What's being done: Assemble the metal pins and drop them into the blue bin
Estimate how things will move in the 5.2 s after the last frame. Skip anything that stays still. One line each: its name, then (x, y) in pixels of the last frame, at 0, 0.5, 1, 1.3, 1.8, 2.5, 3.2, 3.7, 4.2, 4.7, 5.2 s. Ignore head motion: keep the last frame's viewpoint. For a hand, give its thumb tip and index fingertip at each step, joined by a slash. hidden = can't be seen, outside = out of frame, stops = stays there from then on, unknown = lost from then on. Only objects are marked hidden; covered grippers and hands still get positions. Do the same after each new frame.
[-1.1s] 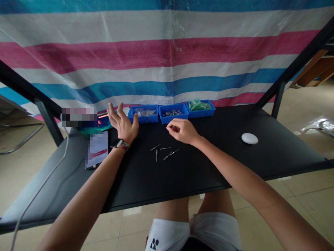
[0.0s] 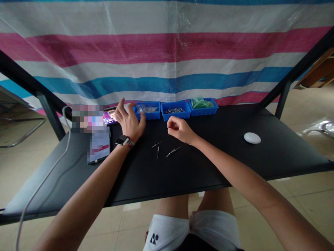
metal pin: (169, 130) (169, 129) (169, 124) (168, 124) (166, 122) (166, 122) (167, 122) (182, 107) hidden hidden hidden
metal pin: (157, 144) (157, 144) (157, 144) (157, 144) (157, 144) (157, 144) (157, 144) (157, 144) (157, 144) (157, 144) (169, 121)
left hand: (145, 114)/(136, 104) (140, 113)/(130, 104) (162, 127)/(163, 123) (166, 129)/(167, 127) (163, 124)/(165, 125) (161, 123)/(162, 122) (162, 123)/(162, 126) (162, 124)/(162, 128) (162, 125)/(162, 128) (160, 123)/(160, 127) (163, 125)/(164, 126)
right hand: (168, 131)/(170, 130) (170, 128)/(173, 126) (171, 121)/(174, 121) (170, 120)/(172, 121) (169, 121)/(172, 120) (170, 118)/(171, 122) (170, 122)/(172, 121) (183, 108)/(184, 111) (184, 112)/(181, 111) (161, 142)/(161, 144) (171, 124)/(173, 125)

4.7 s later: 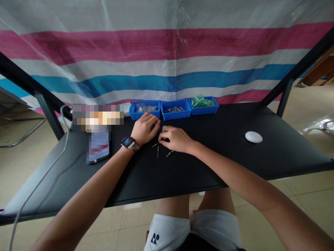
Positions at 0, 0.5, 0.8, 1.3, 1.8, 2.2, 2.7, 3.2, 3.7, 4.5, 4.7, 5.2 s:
metal pin: (157, 144) (169, 120) (166, 123) (166, 125) (166, 123) (166, 119) stops
left hand: (160, 122)/(160, 126) (163, 124)/(164, 124) (165, 125)/(167, 124) (165, 126)/(164, 126) (164, 127)/(164, 126) (163, 123)/(164, 123) (163, 123)/(164, 124) (163, 124)/(164, 122) (163, 123)/(163, 122) (163, 122)/(163, 118) (162, 122)/(163, 118) (164, 123)/(164, 124)
right hand: (161, 141)/(161, 143) (171, 123)/(173, 124) (167, 126)/(169, 126) (166, 127)/(166, 128) (165, 124)/(168, 123) (169, 118)/(171, 121) (169, 120)/(171, 120) (169, 116)/(171, 122) (169, 115)/(171, 121) (171, 115)/(171, 119) (171, 115)/(172, 119) (170, 119)/(172, 118)

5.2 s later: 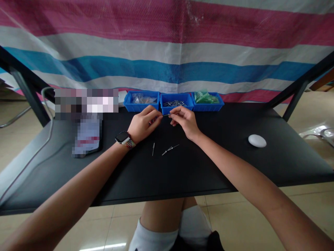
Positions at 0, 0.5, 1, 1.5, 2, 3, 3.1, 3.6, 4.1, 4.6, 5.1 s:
metal pin: (166, 115) (166, 116) (166, 116) (167, 119) (176, 104) hidden hidden hidden hidden hidden hidden
metal pin: (153, 149) (153, 149) (153, 149) (153, 149) (153, 149) (153, 140) (158, 132) (164, 119) (165, 117) stops
left hand: (162, 118)/(162, 119) (162, 120)/(163, 120) (163, 121)/(163, 125) (162, 120)/(163, 124) (163, 121)/(162, 126) (160, 117)/(159, 124) (160, 117)/(159, 124) (158, 121)/(161, 120) (160, 121)/(161, 119) (160, 118)/(158, 123) (161, 119)/(162, 118)
right hand: (169, 114)/(171, 114) (170, 112)/(171, 116) (171, 114)/(171, 118) (171, 118)/(175, 126) (179, 106)/(177, 111) (159, 138)/(158, 141) (161, 132)/(161, 133) (167, 118)/(168, 119) (169, 116)/(169, 116) (168, 118)/(169, 117) (169, 112)/(169, 119)

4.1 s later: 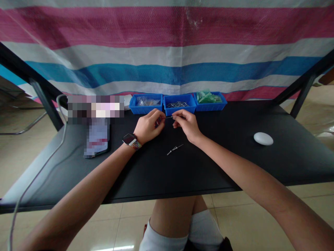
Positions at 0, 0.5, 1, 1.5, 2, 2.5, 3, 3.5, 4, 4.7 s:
metal pin: (169, 117) (168, 118) (169, 117) (170, 117) (169, 117) (182, 109) (183, 105) hidden hidden hidden
metal pin: (171, 151) (171, 151) (171, 151) (171, 151) (171, 151) (171, 151) (171, 151) (170, 153) (169, 135) (169, 118)
left hand: (164, 121)/(165, 120) (164, 118)/(162, 123) (165, 119)/(165, 119) (166, 121)/(166, 121) (165, 119)/(163, 124) (163, 120)/(161, 127) (165, 121)/(161, 129) (165, 120)/(161, 129) (165, 120)/(159, 128) (166, 121)/(167, 122)
right hand: (172, 116)/(173, 116) (172, 118)/(172, 117) (172, 112)/(173, 119) (172, 111)/(173, 120) (172, 117)/(173, 119) (180, 107)/(181, 115) (184, 104)/(183, 113) (171, 154)/(170, 148) (169, 139)/(170, 138) (172, 117)/(170, 116)

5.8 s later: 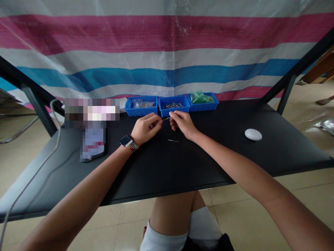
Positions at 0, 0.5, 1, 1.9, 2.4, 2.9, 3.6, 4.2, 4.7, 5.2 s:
metal pin: (173, 141) (173, 141) (173, 141) (169, 123) (165, 117) (165, 117) (166, 118) (166, 117) (165, 119) (167, 116)
right hand: (168, 112)/(171, 121) (171, 113)/(174, 114) (178, 112)/(175, 115) (169, 120)/(172, 119) (170, 115)/(170, 116) (169, 119)/(170, 117) (169, 114)/(172, 124) (170, 112)/(171, 122) (169, 119)/(172, 118) (180, 109)/(173, 114)

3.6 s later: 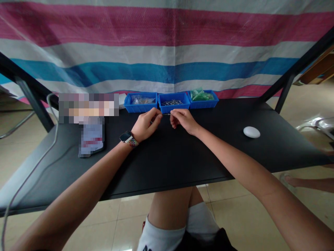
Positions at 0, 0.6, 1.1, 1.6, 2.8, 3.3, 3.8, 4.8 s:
blue plastic bin: (141, 102) (141, 102) (141, 102) (141, 102) (141, 101) (145, 108) (153, 118) (181, 116)
bunch of small clear plastic bags: (142, 100) (142, 100) (142, 100) (142, 100) (144, 100) (150, 106) (146, 128) (174, 133)
left hand: (162, 117)/(161, 118) (162, 117)/(161, 117) (162, 116)/(160, 119) (160, 115)/(159, 120) (147, 110)/(145, 104) (152, 113)/(149, 112) (159, 109)/(154, 112) (152, 109)/(154, 103)
right hand: (169, 110)/(171, 121) (170, 108)/(170, 119) (169, 115)/(171, 114) (180, 106)/(173, 111) (172, 117)/(167, 117) (170, 118)/(166, 118) (160, 119)/(161, 114) (178, 112)/(174, 114)

